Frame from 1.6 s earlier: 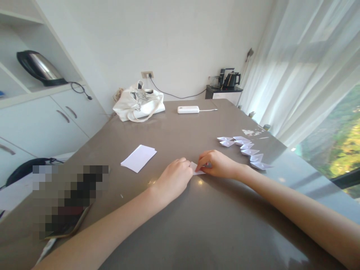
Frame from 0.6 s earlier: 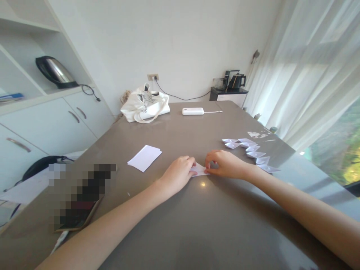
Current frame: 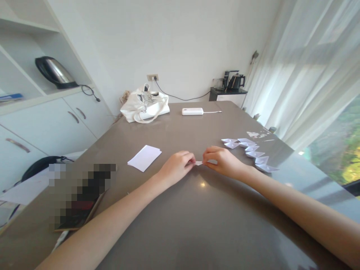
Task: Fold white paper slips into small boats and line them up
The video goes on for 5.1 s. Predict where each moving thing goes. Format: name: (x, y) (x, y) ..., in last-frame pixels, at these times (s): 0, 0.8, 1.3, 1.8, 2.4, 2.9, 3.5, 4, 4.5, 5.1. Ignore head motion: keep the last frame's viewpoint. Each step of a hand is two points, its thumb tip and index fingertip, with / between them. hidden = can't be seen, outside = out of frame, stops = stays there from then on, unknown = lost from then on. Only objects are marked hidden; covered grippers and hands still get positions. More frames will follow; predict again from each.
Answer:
left hand: (193, 164)/(195, 165) (193, 164)/(192, 166) (193, 166)/(192, 165) (197, 168)/(197, 167) (197, 162)/(198, 162) (198, 161)/(199, 166) (193, 158)/(195, 163) (197, 164)/(194, 166) (196, 159)/(199, 159) (201, 164)/(202, 160)
right hand: (205, 162)/(204, 166) (203, 163)/(202, 165) (202, 163)/(202, 162) (203, 162)/(199, 164) (202, 159)/(200, 161) (199, 160)/(201, 164) (202, 156)/(202, 162) (202, 157)/(203, 162) (199, 159)/(200, 159) (199, 160)/(201, 159)

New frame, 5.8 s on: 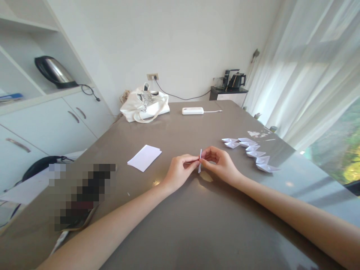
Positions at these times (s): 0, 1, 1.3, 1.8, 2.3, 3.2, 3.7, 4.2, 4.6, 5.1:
folded white paper slip: (200, 161) (204, 156) (201, 159) (204, 163) (196, 154) (200, 161) (201, 163) (202, 166) (201, 165) (197, 163)
left hand: (200, 162)/(204, 160) (200, 165)/(207, 156) (198, 162)/(200, 156) (201, 165)/(203, 159) (194, 154)/(194, 158) (199, 159)/(200, 155) (202, 163)/(199, 166) (201, 163)/(200, 167) (199, 160)/(199, 166) (198, 158)/(198, 162)
right hand: (201, 161)/(201, 159) (205, 155)/(204, 152) (203, 156)/(203, 152) (201, 164)/(201, 155) (202, 156)/(208, 155) (200, 158)/(200, 160) (200, 161)/(204, 166) (201, 162)/(201, 163) stops

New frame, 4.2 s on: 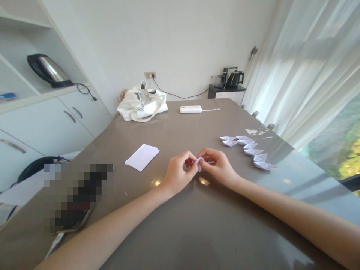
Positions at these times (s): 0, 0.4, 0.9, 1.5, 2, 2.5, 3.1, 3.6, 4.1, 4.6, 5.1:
left hand: (198, 162)/(198, 166) (196, 158)/(197, 165) (195, 157)/(195, 161) (197, 167)/(198, 170) (194, 158)/(198, 151) (197, 158)/(198, 158) (197, 162)/(198, 160) (195, 164)/(195, 165) (193, 162)/(194, 163) (195, 163)/(195, 163) (197, 163)/(197, 164)

